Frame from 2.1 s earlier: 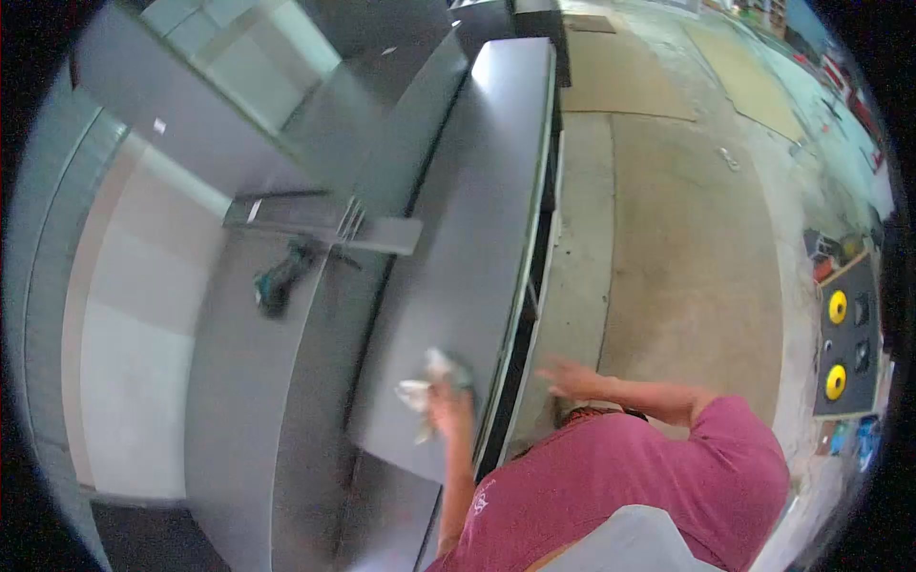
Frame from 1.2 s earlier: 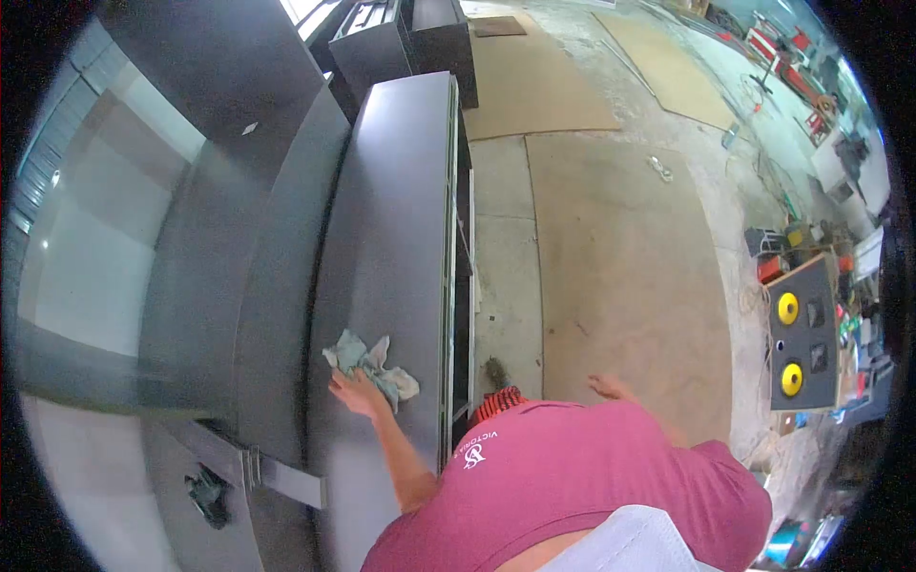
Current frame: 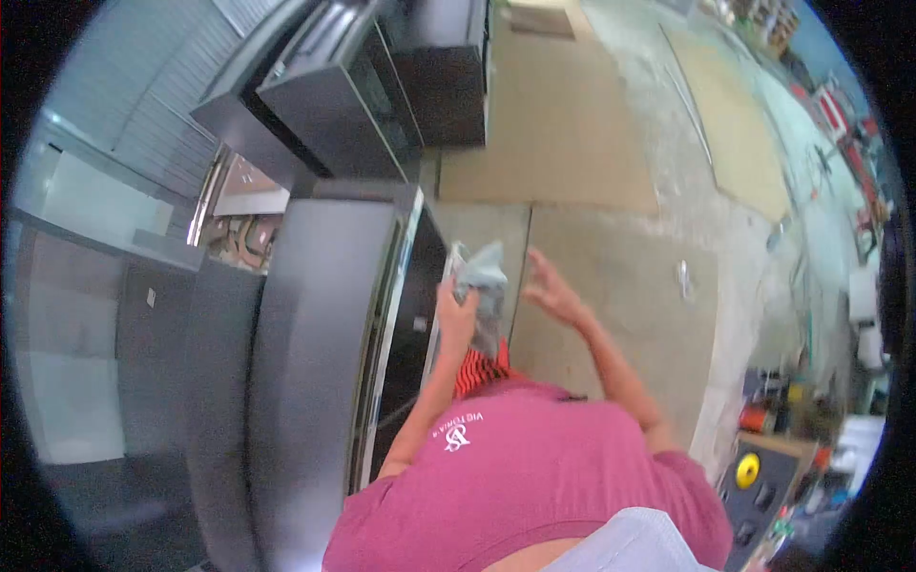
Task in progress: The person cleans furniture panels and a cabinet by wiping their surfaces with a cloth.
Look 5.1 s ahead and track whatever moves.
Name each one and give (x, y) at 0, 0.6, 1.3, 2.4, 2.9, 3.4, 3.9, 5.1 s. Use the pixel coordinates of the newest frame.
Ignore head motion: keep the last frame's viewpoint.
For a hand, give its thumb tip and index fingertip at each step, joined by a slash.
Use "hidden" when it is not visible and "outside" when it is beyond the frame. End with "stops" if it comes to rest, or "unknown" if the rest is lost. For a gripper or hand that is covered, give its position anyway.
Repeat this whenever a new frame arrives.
crumpled grey-white cleaning cloth: (482, 286) (519, 101) (485, 30) (412, 33) (418, 25) (451, 5) outside outside
left hand: (475, 290)/(456, 275) (519, 89)/(512, 107) (473, 42)/(473, 51) (407, 54)/(406, 64) (405, 53)/(395, 61) (441, 21)/(426, 18) stops
right hand: (524, 292)/(534, 254) (514, 103)/(524, 101) (488, 32)/(487, 30) (412, 31)/(407, 31) (420, 25)/(412, 24) (459, 10)/(451, 9) outside outside

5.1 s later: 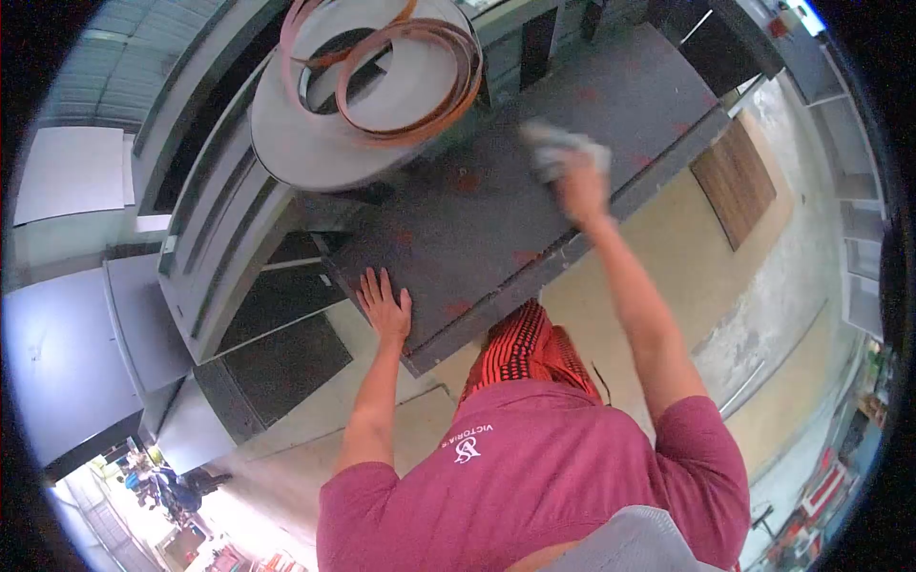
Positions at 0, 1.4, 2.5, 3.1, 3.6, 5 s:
crumpled grey-white cleaning cloth: (564, 152) (576, 116) (773, 127) (739, 270) (702, 404) (840, 253)
left hand: (404, 291)/(382, 271) (565, 158)/(540, 145) (568, 156)/(546, 143) (570, 165)/(547, 152) (751, 215)/(744, 212) (834, 147)/(829, 148)
right hand: (566, 177)/(565, 156) (584, 129)/(573, 125) (772, 121)/(772, 114) (735, 267)/(738, 261) (705, 396)/(710, 397) (841, 251)/(839, 255)

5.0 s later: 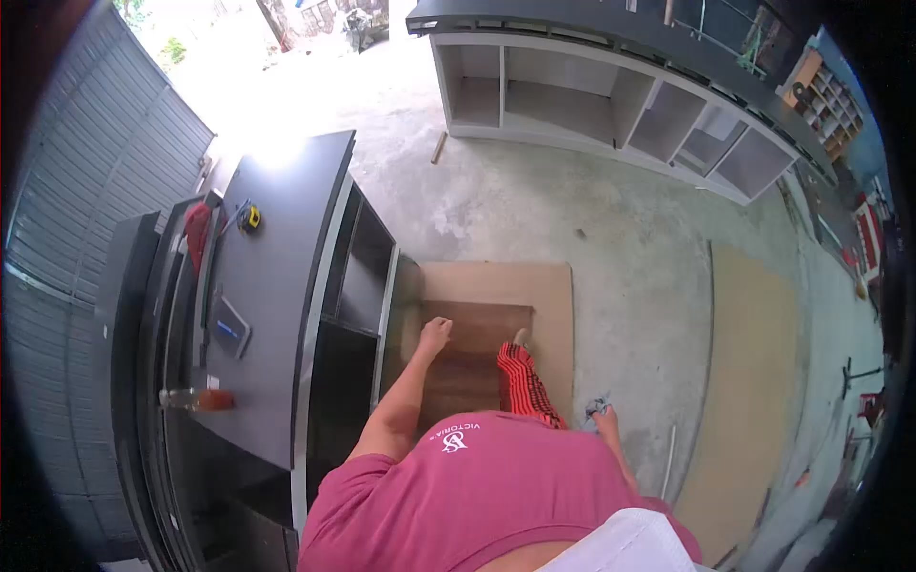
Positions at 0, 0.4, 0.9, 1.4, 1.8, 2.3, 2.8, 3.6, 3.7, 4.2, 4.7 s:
crumpled grey-white cleaning cloth: (597, 409) (618, 285) (566, 167) (494, 66) (414, 3) (561, 11) outside (604, 18) (629, 28) (633, 26) (674, 39)
left hand: (450, 320)/(450, 324) (444, 310)/(441, 318) (442, 200)/(438, 211) (419, 140)/(417, 147) (402, 66)/(403, 73) (449, 3)/outside (483, 4)/outside (546, 10)/(541, 5) (546, 10)/(541, 6) (603, 17)/(598, 10) (618, 16)/(609, 10)
right hand: (592, 412)/(600, 405) (615, 287)/(620, 281) (566, 166)/(572, 167) (493, 63)/(498, 63) (415, 3)/(416, 2) (554, 16)/(560, 13) (494, 3)/(497, 1) (596, 21)/(600, 20) (622, 30)/(627, 30) (628, 29)/(631, 27) (667, 40)/(670, 40)

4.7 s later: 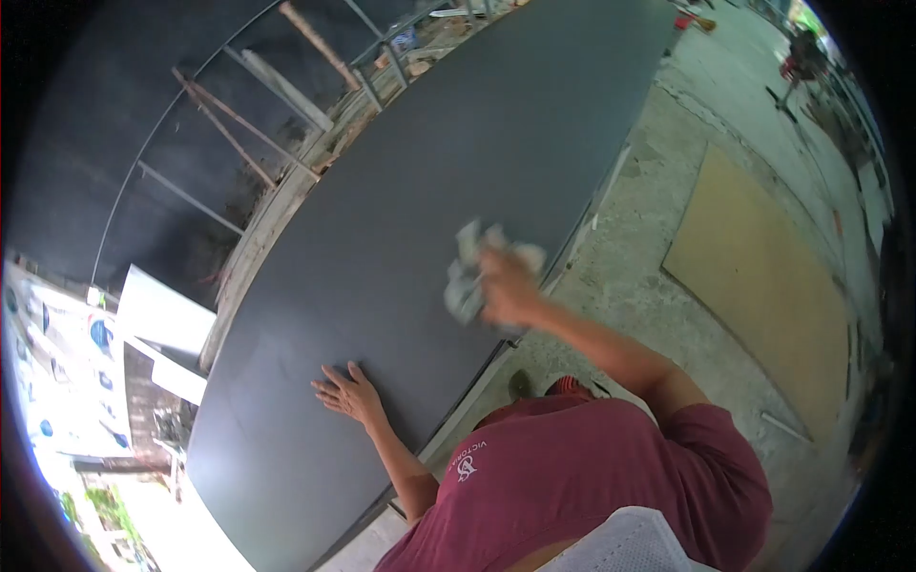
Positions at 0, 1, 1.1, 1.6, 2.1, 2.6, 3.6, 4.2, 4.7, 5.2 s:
crumpled grey-white cleaning cloth: (484, 269) (561, 167) (568, 148) (596, 106) (657, 38) (620, 42) (658, 6) (659, 8) outside outside
left hand: (350, 365)/(323, 368) (496, 183)/(465, 187) (493, 182)/(464, 188) (499, 175)/(471, 181) (531, 78)/(509, 80) (579, 35)/(563, 28) (602, 15)/(588, 12) (592, 20)/(584, 21) outside outside
right hand: (488, 312)/(486, 288) (575, 202)/(559, 180) (579, 173)/(568, 155) (606, 123)/(601, 120) (651, 45)/(654, 41) (632, 55)/(621, 44) (656, 6)/(656, 7) (663, 15)/(660, 9) outside outside

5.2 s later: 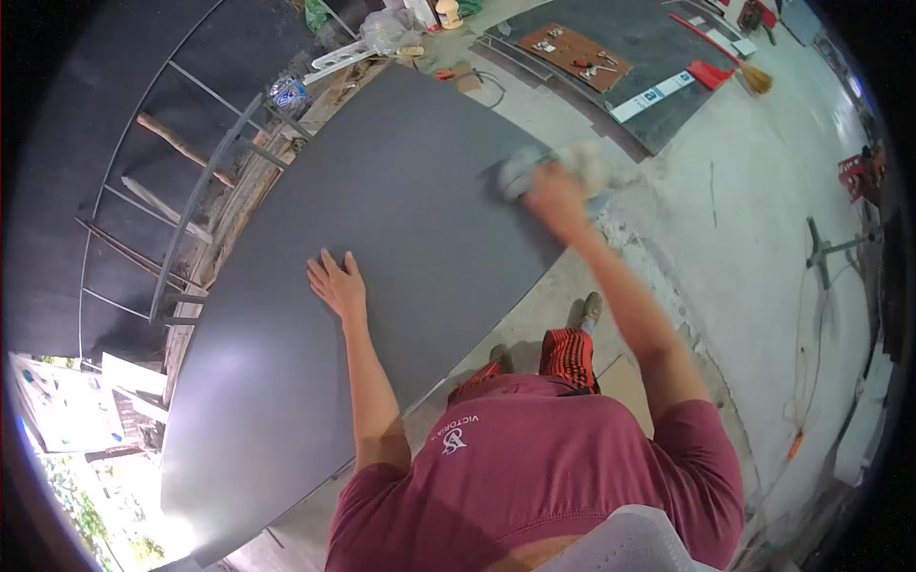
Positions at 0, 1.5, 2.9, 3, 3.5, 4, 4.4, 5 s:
crumpled grey-white cleaning cloth: (551, 169) (534, 140) (333, 100) (380, 115) (305, 193) (350, 114) (451, 252) (328, 324)
left hand: (349, 256)/(321, 250) (409, 187)/(383, 206) (504, 221)/(518, 253) (501, 224)/(517, 256) (504, 237)/(520, 269) (543, 253)/(540, 294) (642, 336)/(639, 354) (639, 404)/(640, 411)
right hand: (535, 193)/(541, 181) (555, 171)/(545, 181) (345, 101)/(334, 100) (407, 116)/(398, 121) (319, 202)/(307, 203) (357, 124)/(348, 112) (488, 260)/(463, 259) (347, 359)/(321, 345)

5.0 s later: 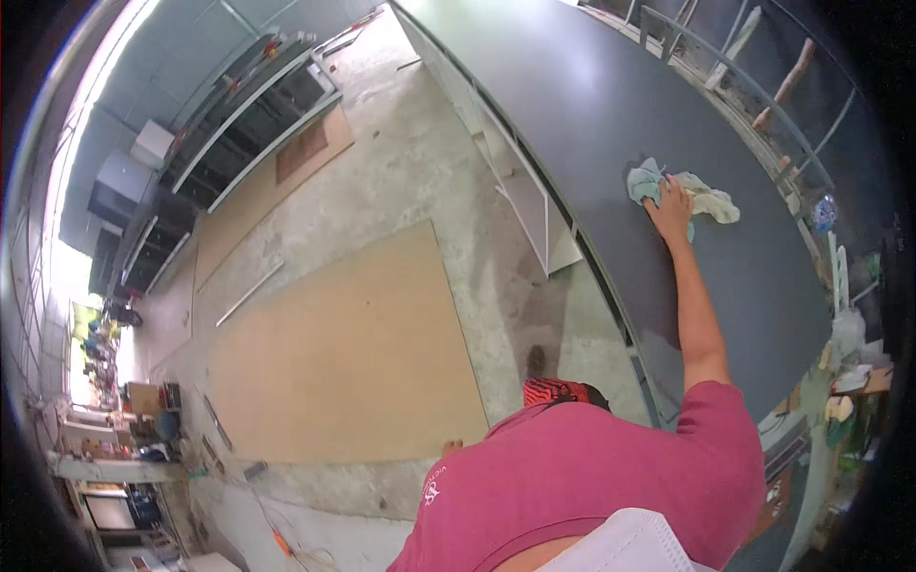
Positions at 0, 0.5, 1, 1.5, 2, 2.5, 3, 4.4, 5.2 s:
crumpled grey-white cleaning cloth: (678, 194) (629, 132) (614, 81) (657, 102) (747, 178) (598, 31) (579, 65) outside outside
left hand: (465, 442)/(455, 440) (448, 301)/(450, 308) (421, 199)/(420, 205) (480, 42)/(475, 33) (489, 48)/(486, 37) (484, 45)/(481, 35) (430, 37)/(432, 27) (417, 3)/outside outside
right hand: (646, 199)/(660, 180) (622, 157)/(630, 133) (588, 79)/(606, 76) (638, 109)/(664, 107) (737, 156)/(753, 176) (580, 35)/(594, 32) (569, 63)/(587, 62) outside outside

